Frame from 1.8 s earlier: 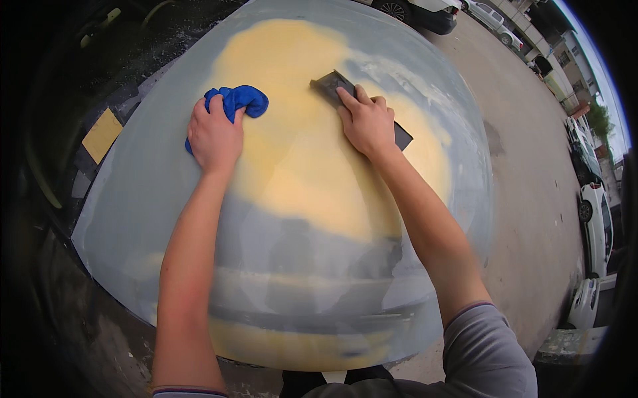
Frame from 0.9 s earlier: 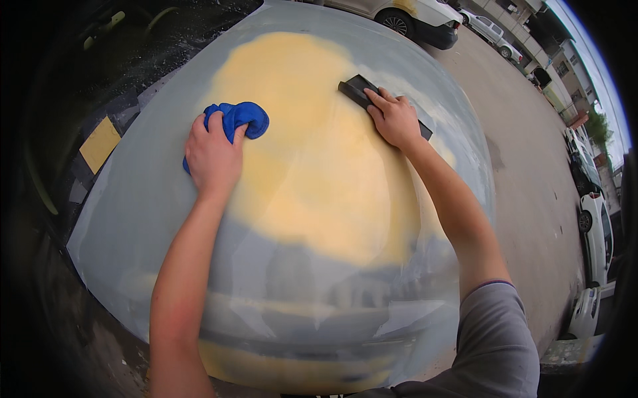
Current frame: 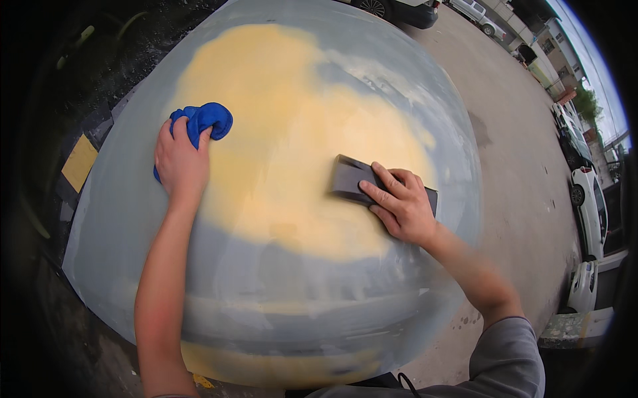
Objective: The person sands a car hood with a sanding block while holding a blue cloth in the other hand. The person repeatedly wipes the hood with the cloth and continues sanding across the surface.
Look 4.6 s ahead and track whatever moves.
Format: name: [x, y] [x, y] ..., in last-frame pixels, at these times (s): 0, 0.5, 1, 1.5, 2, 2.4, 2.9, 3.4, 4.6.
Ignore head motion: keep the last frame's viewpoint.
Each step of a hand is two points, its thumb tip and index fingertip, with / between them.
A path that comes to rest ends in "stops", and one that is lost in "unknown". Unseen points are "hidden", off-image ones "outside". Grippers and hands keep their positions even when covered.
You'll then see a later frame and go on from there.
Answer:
blue cloth: [195, 127] [207, 131] [423, 292] stops
dark rectangular sanding block: [384, 190] [374, 231] [455, 293] [447, 308] [448, 296] [449, 288] [448, 296] [447, 306] [444, 305]
left hand: [202, 129]/[180, 118] [215, 133]/[193, 120] [387, 254]/[384, 219] [363, 67]/[343, 51] [372, 124]/[353, 96] [363, 237]/[353, 198] [387, 190]/[378, 153] [401, 98]/[395, 79] [427, 126]/[426, 109]
right hand: [373, 191]/[360, 168] [361, 241]/[345, 224] [471, 284]/[453, 276] [469, 310]/[453, 296] [471, 296]/[452, 284] [471, 285]/[452, 276] [471, 294]/[451, 282] [469, 307]/[447, 294] [461, 306]/[440, 296]

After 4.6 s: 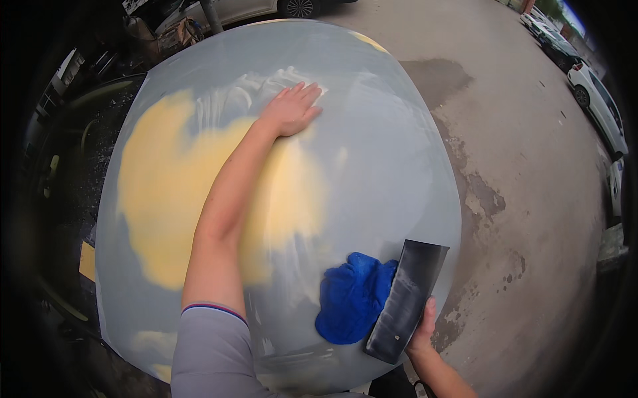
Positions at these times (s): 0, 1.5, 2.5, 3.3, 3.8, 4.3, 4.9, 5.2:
dark rectangular sanding block: [408, 300] [422, 280] [421, 272] [416, 275] [416, 275] [421, 281] [429, 283] [434, 276]
left hand: [311, 109]/[309, 89] [217, 159]/[201, 140] [245, 300]/[231, 264] [189, 227]/[168, 210] [369, 218]/[356, 182] [125, 213]/[115, 212] [374, 155]/[360, 127] [342, 189]/[329, 156]
right hand: [431, 296]/[401, 289] [449, 274]/[425, 264] [447, 261]/[421, 256] [443, 263]/[418, 258] [444, 262]/[418, 258] [449, 270]/[424, 263] [459, 275]/[436, 266] [459, 265]/[438, 256]

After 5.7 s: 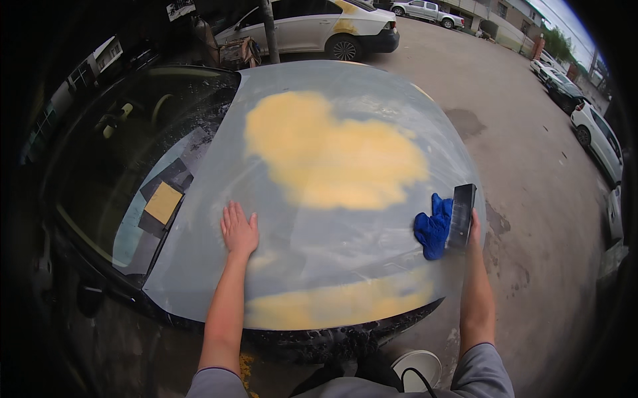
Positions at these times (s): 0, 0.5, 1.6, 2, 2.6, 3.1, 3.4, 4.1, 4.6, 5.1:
blue cloth: [434, 227] [329, 264] [413, 373] [408, 373] [443, 356] [252, 205] [204, 224] [272, 181] [216, 175] [217, 176]
dark rectangular sanding block: [461, 217] [412, 266] [397, 389] [382, 386] [405, 397] [458, 370] [481, 300] [352, 186] [322, 165] [305, 161]
left hand: [254, 214]/[236, 202] [343, 257]/[336, 231] [413, 366]/[414, 359] [402, 374]/[395, 369] [452, 347]/[453, 342] [244, 215]/[234, 209] [220, 209]/[207, 208] [265, 196]/[255, 187] [225, 187]/[210, 184] [236, 191]/[222, 179]
right hand: [472, 207]/[458, 208] [433, 252]/[406, 257] [410, 384]/[401, 383] [399, 379]/[392, 380] [420, 393]/[411, 389] [475, 361]/[465, 359] [487, 291]/[491, 282] [336, 196]/[328, 181] [305, 171]/[299, 159] [293, 171]/[286, 159]

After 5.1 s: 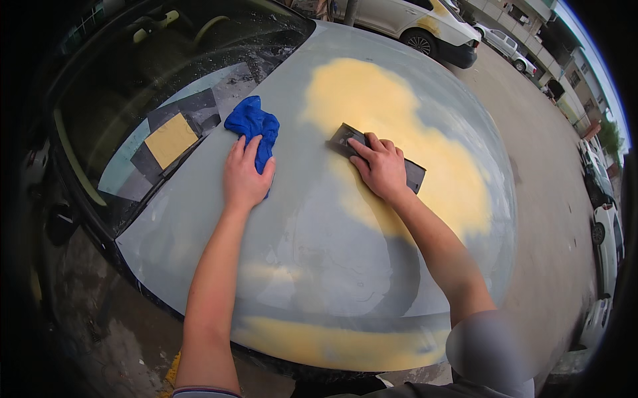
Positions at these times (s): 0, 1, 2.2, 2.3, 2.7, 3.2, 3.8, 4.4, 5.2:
blue cloth: [254, 132] [252, 131] [262, 127] [245, 133] [264, 124] [266, 124] [264, 124] [258, 127] [247, 130]
dark rectangular sanding block: [377, 158] [372, 148] [387, 126] [373, 167] [381, 122] [382, 117] [373, 116] [360, 130] [374, 201]
right hand: [357, 163]/[353, 145] [353, 152]/[352, 135] [366, 131]/[368, 112] [361, 175]/[359, 148] [356, 132]/[354, 111] [359, 126]/[357, 106] [353, 123]/[351, 104] [338, 141]/[334, 121] [361, 206]/[346, 183]

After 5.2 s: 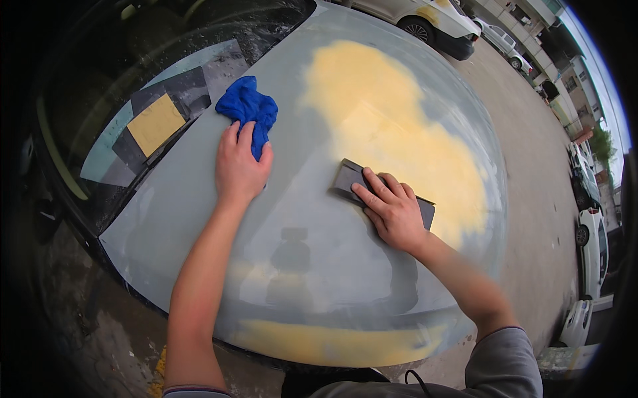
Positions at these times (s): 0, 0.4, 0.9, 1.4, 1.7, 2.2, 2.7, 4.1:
dark rectangular sanding block: [384, 196] [376, 192] [369, 177] [386, 122] [398, 184] [409, 228] [411, 206] [447, 154]
left hand: [266, 143]/[251, 122] [262, 144]/[246, 123] [263, 143]/[250, 122] [265, 142]/[252, 120] [259, 145]/[247, 123] [255, 144]/[243, 123] [251, 142]/[238, 122] [250, 140]/[239, 121]
right hand: [368, 200]/[355, 175] [361, 197]/[349, 174] [357, 188]/[345, 163] [363, 127]/[362, 106] [381, 192]/[374, 166] [391, 236]/[382, 214] [396, 216]/[392, 191] [438, 161]/[434, 139]

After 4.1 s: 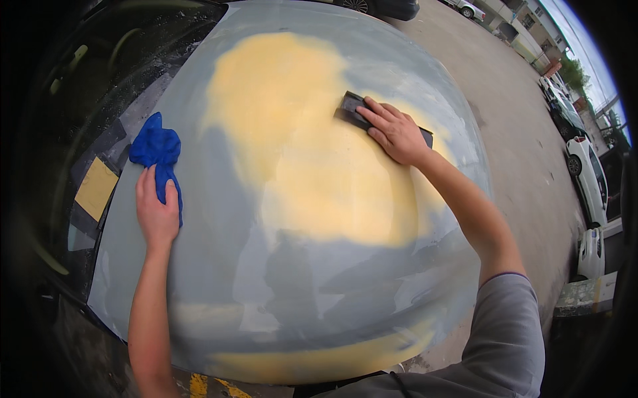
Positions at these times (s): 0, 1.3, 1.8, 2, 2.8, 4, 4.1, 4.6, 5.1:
blue cloth: [158, 151] [172, 141] [171, 139] [154, 157] [157, 150] [166, 141] [170, 138] [169, 138] [160, 147]
dark rectangular sanding block: [384, 123] [386, 93] [354, 83] [346, 195] [310, 147] [295, 98] [300, 87] [294, 90] [286, 127]
left hand: [169, 181]/[155, 165] [179, 169]/[165, 153] [179, 170]/[165, 153] [171, 185]/[155, 170] [175, 177]/[159, 161] [181, 173]/[165, 158] [184, 169]/[168, 154] [184, 173]/[167, 157] [180, 172]/[163, 157]
right hand: [374, 135]/[363, 111] [366, 96]/[364, 78] [331, 89]/[328, 70] [330, 212]/[314, 185] [289, 151]/[281, 124] [270, 113]/[262, 92] [269, 101]/[266, 81] [270, 111]/[262, 90] [272, 137]/[259, 115]

